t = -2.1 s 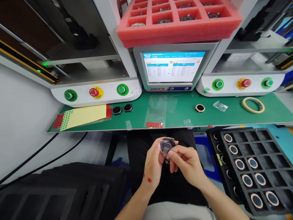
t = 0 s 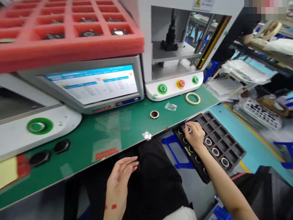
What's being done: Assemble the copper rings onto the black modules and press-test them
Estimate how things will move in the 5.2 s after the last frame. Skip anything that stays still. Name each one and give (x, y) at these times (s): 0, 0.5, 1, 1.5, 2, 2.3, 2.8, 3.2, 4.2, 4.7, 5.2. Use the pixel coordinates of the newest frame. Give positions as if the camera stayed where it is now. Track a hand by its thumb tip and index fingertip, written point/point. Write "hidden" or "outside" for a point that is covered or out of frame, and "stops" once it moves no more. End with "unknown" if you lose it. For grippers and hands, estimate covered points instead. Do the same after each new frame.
black watch module with copper ring: (194, 128) (200, 135) stops
black watch module with copper ring: (154, 114) (144, 127) (105, 214) outside outside outside outside outside outside (85, 205) (104, 193)
clear protective film: (146, 135) (146, 135) (146, 135) (146, 135) (146, 135) (146, 135) (146, 135) (146, 135) (146, 135) (146, 135) (143, 143)
small red sticker: hidden hidden (111, 206) hidden hidden hidden hidden hidden outside outside outside
small red sticker: (114, 207) outside outside hidden hidden hidden hidden hidden hidden outside outside
left hand: (133, 163)/(130, 159) (118, 181)/(121, 177) (100, 216)/(104, 210) outside outside outside outside outside outside (82, 207)/(79, 203) (105, 189)/(112, 183)
right hand: (182, 126)/(183, 123) (139, 130)/(143, 121) (109, 217)/(103, 204) (115, 219)/outside outside outside outside outside outside (122, 179)/(132, 177) (141, 146)/(145, 150)

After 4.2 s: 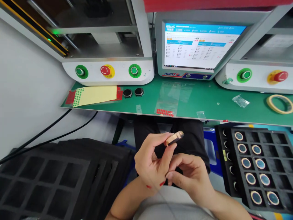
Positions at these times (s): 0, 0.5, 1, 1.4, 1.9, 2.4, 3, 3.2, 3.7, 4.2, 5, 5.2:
black watch module with copper ring: (174, 138) (172, 133) (176, 135) (180, 139) (178, 142) (194, 141) (255, 136) stops
clear protective film: (201, 116) (201, 116) (203, 118) (183, 146) (180, 144) hidden hidden hidden hidden hidden hidden hidden
small red sticker: (163, 183) (161, 159) (162, 155) (165, 164) (172, 172) hidden hidden hidden (180, 157) hidden hidden hidden
small red sticker: hidden (156, 168) (156, 161) (162, 170) (168, 179) hidden hidden hidden (177, 163) (161, 168) outside outside
left hand: (171, 144)/(171, 137) (168, 132)/(167, 129) (180, 132)/(178, 132) (173, 134)/(183, 135) (176, 142)/(181, 137) (172, 132)/(179, 128) (203, 139)/(200, 139) (204, 141)/(201, 141) (186, 130)/(192, 132) (161, 136)/(169, 130) (119, 156)/(124, 152) (43, 207)/(55, 199)
right hand: (164, 176)/(169, 177) (190, 134)/(189, 138) (204, 120)/(202, 126) (189, 150)/(188, 157) (181, 148)/(181, 157) (196, 144)/(196, 147) (248, 133)/(253, 133) (246, 133)/(251, 133) (214, 145)/(210, 144) (169, 159)/(167, 159) (179, 155)/(182, 156) (179, 155)/(182, 156)

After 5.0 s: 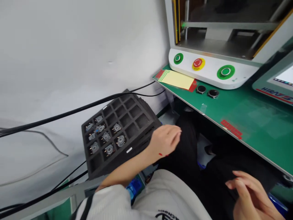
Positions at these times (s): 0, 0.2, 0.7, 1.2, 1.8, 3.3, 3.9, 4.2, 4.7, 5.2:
clear protective film: hidden hidden hidden hidden hidden hidden (120, 137) (148, 132) (283, 163) (272, 157)
small red sticker: hidden hidden (232, 177) (237, 184) (243, 192) (224, 172) (225, 175) (225, 174) hidden hidden
small red sticker: (134, 145) (123, 141) (125, 144) (129, 149) hidden (102, 148) (102, 150) (123, 151) (245, 170) (242, 167)
left hand: (178, 132)/(180, 132) (131, 125)/(133, 126) (118, 130)/(119, 131) (136, 124)/(136, 124) (212, 135)/(219, 123) (119, 136)/(119, 139) (121, 138)/(117, 141) (145, 133)/(142, 133) (279, 159)/(262, 158) (270, 157)/(256, 157)
right hand: (234, 178)/(235, 183) (233, 179)/(234, 182) (230, 178)/(231, 180) (227, 174)/(224, 178) (249, 195)/(243, 195) (223, 174)/(224, 173) (224, 176)/(224, 177) (225, 175)/(224, 177) outside/(292, 209) (269, 169)/(261, 160)

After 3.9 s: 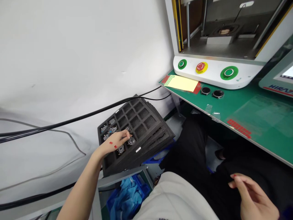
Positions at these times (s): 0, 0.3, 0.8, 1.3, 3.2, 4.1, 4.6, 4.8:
black watch module with copper ring: (128, 129) hidden hidden hidden (144, 126) (261, 181) (249, 179) (259, 185)
clear protective film: (131, 136) (155, 130) outside (286, 155) (283, 155) stops
small red sticker: (235, 175) (234, 174) hidden hidden hidden (275, 166) (258, 157) (252, 154)
small red sticker: (115, 147) (133, 147) (256, 170) (254, 167) (131, 148) hidden hidden hidden
left hand: (131, 137)/(128, 140) (153, 131)/(150, 132) outside/(276, 157) (285, 156)/(270, 157) (143, 127)/(138, 119) (241, 183)/(259, 170) (231, 181)/(255, 171) (247, 190)/(267, 184)
right hand: (234, 176)/(235, 178) (235, 174)/(234, 177) outside (285, 170)/(276, 160) outside (282, 167)/(272, 171) (258, 156)/(252, 160) (263, 154)/(250, 157)

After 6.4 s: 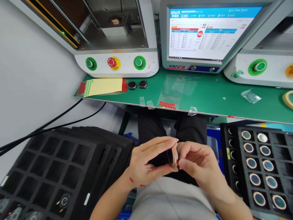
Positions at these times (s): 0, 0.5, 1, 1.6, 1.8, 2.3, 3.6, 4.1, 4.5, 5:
black watch module with copper ring: (174, 156) (172, 154) (154, 139) (151, 139) (157, 147) (168, 155) (172, 162) (170, 164) (169, 154) (207, 94)
small red sticker: (178, 162) (174, 158) (152, 132) (150, 134) (159, 143) hidden hidden hidden hidden hidden
small red sticker: hidden hidden hidden (134, 173) (141, 185) hidden hidden hidden hidden (144, 143)
left hand: (177, 169)/(178, 142) (174, 168)/(171, 138) (149, 133)/(158, 137) (149, 133)/(158, 137) (157, 144)/(165, 144) (169, 159)/(176, 149) (165, 143)/(175, 165) (165, 145)/(172, 159) (168, 137)/(174, 153) (157, 111)/(154, 137)
right hand: (176, 161)/(181, 167) (178, 157)/(186, 155) (191, 141)/(192, 148) (181, 146)/(181, 152) (174, 148)/(172, 143) (169, 156)/(162, 147) (170, 178)/(187, 158) (168, 179)/(186, 171) (166, 168)/(185, 165) (201, 96)/(208, 89)

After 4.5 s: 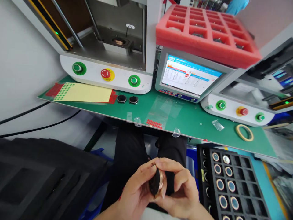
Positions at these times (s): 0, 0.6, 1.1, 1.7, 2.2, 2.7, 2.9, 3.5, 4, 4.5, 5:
black watch module with copper ring: (157, 182) (190, 120) stops
black watch module with copper ring: outside outside outside outside outside outside (86, 190) (151, 183) (163, 188) (162, 192) (162, 189)
small red sticker: hidden (130, 168) (142, 171) hidden hidden hidden hidden (161, 152) (163, 171) (165, 197) (164, 195)
left hand: (158, 163)/(162, 180) (150, 133)/(141, 161) (144, 137)/(139, 160) (127, 135)/(129, 157) outside outside (88, 192)/(71, 186) (154, 207)/(151, 167) (163, 207)/(169, 173) (162, 210)/(173, 180) (160, 203)/(170, 178)
right hand: (152, 200)/(172, 194) (185, 120)/(191, 115) (142, 174)/(142, 173) unknown

